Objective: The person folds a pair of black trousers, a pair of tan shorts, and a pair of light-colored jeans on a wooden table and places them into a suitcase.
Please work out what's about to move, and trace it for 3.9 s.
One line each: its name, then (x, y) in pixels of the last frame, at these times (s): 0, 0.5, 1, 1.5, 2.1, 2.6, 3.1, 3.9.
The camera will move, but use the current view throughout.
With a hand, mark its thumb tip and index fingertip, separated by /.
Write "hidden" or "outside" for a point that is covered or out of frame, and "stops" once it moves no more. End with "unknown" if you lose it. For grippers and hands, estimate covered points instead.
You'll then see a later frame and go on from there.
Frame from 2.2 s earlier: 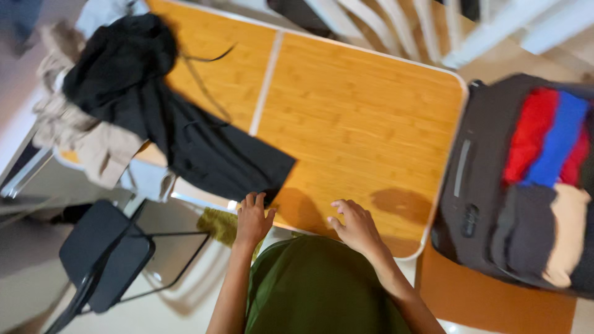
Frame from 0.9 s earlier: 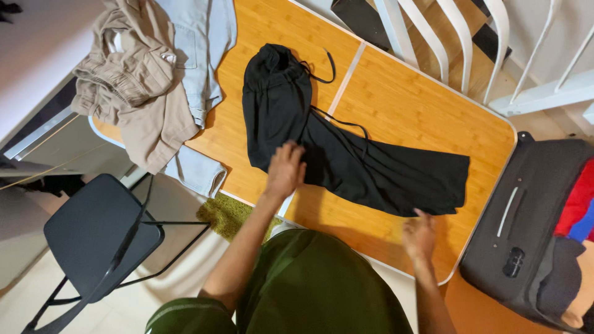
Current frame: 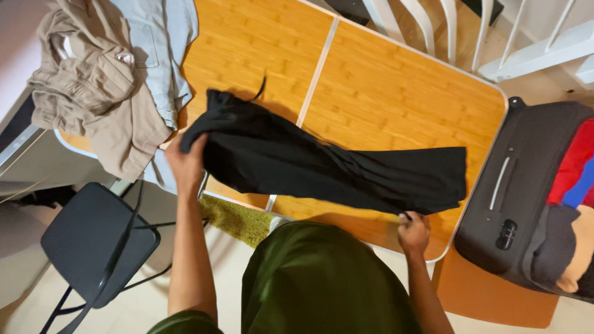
black drawstring trousers: (316, 167) (315, 179) (317, 181) (319, 186) (275, 203) (265, 248) (351, 137) (327, 136)
left hand: (203, 138)/(200, 137) (221, 178)/(209, 178) (225, 155)/(225, 138) (214, 174)/(218, 160) (101, 216)/(109, 199) (69, 212)/(74, 181) (280, 63)/(243, 45) (272, 91)/(267, 73)
right hand: (401, 217)/(404, 212) (403, 223)/(402, 212) (397, 229)/(401, 219) (396, 230)/(402, 222) (393, 238)/(398, 231) (491, 272)/(493, 266) unknown

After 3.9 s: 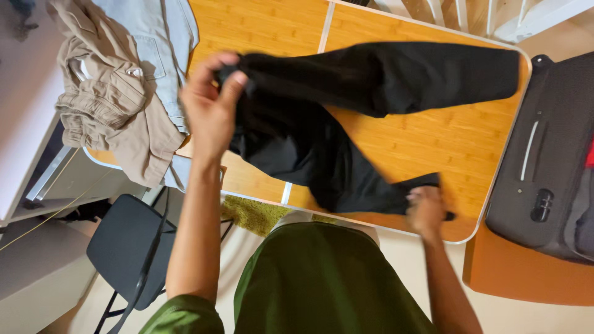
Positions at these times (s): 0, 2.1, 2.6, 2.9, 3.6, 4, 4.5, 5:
black drawstring trousers: (316, 121) (445, 113) (319, 119) (316, 118) (311, 130) (311, 130) (306, 130) (308, 109)
right hand: (414, 197)/(416, 192) (430, 243)/(467, 234) (340, 198)/(339, 182) (404, 185)/(414, 164) (442, 221)/(445, 212) (441, 201)/(448, 204) (453, 200)/(462, 194) (428, 221)/(441, 220)

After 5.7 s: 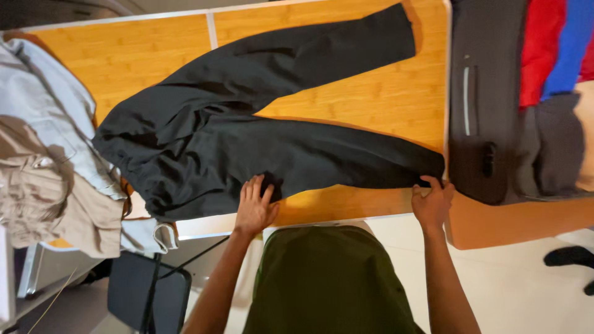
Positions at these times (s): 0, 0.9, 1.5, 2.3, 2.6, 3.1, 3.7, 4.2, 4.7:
black drawstring trousers: (246, 116) (238, 114) (260, 143) (270, 165) (271, 163) (267, 166) (263, 164) (278, 158) (273, 155)
left hand: (276, 203)/(270, 183) (264, 142)/(263, 126) (257, 163)/(254, 156) (258, 126)/(255, 113) (268, 122)/(245, 99) (284, 127)/(266, 103) (311, 137)/(302, 112) (307, 159)/(286, 116) (232, 132)/(213, 118)
right hand: (419, 190)/(422, 179) (373, 81)/(372, 66) (436, 95)/(438, 86) (405, 129)/(417, 125) (435, 152)/(438, 144) (407, 135)/(405, 137) (419, 134)/(422, 125) (445, 91)/(470, 64) (385, 126)/(394, 101)

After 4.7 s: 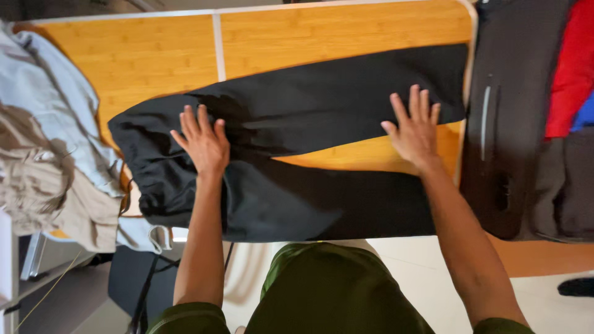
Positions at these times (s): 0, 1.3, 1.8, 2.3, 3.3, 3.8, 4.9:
black drawstring trousers: (265, 148) (242, 152) (253, 140) (282, 117) (295, 110) (298, 107) (303, 119)
left hand: (223, 123)/(203, 108) (131, 221)/(114, 224) (88, 152)/(78, 151) (205, 170)/(201, 156) (271, 168)/(268, 148) (260, 172)/(256, 157) (268, 180)/(259, 164)
right hand: (385, 122)/(395, 94) (442, 237)/(449, 239) (509, 145)/(514, 139) (445, 94)/(461, 92) (464, 62)/(484, 46) (475, 26)/(481, 15) (456, 87)/(471, 80)

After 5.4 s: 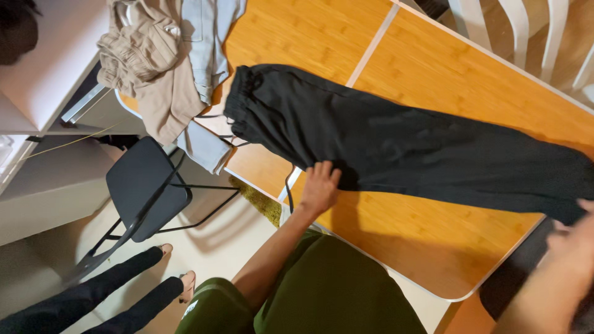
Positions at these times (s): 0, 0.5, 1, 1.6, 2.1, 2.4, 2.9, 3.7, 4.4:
black drawstring trousers: (394, 148) (368, 174) (309, 163) (313, 169) (330, 169) (339, 173) (352, 170) (351, 177) (355, 184)
left hand: (331, 187)/(334, 174) (311, 181)/(315, 180) (266, 142)/(261, 131) (277, 160)/(271, 131) (311, 170)/(313, 142) (309, 159)/(314, 136) (322, 153)/(319, 126) (324, 157)/(316, 127) (292, 149)/(277, 139)

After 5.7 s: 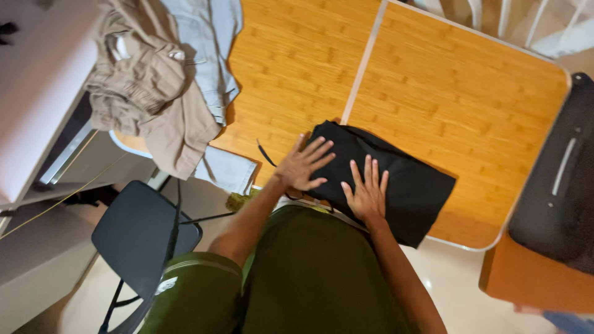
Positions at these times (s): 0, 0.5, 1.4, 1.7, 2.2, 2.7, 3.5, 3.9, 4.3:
black drawstring trousers: (379, 181) (373, 182) (350, 143) (359, 100) (384, 100) (383, 104) (378, 99) (378, 97) (367, 115)
left hand: (326, 180)/(334, 153) (324, 170)/(324, 148) (305, 131)/(299, 108) (308, 123)/(293, 111) (328, 169)/(326, 140) (327, 168)/(325, 141) (328, 167)/(324, 139) (327, 171)/(324, 143) (330, 185)/(318, 168)
right hand: (343, 183)/(355, 160) (367, 189)/(389, 174) (353, 199)/(355, 188) (335, 200)/(342, 188) (349, 177)/(355, 178) (404, 212)/(401, 208) (415, 157)/(422, 116) (383, 173)/(395, 165) (392, 183)/(392, 179)

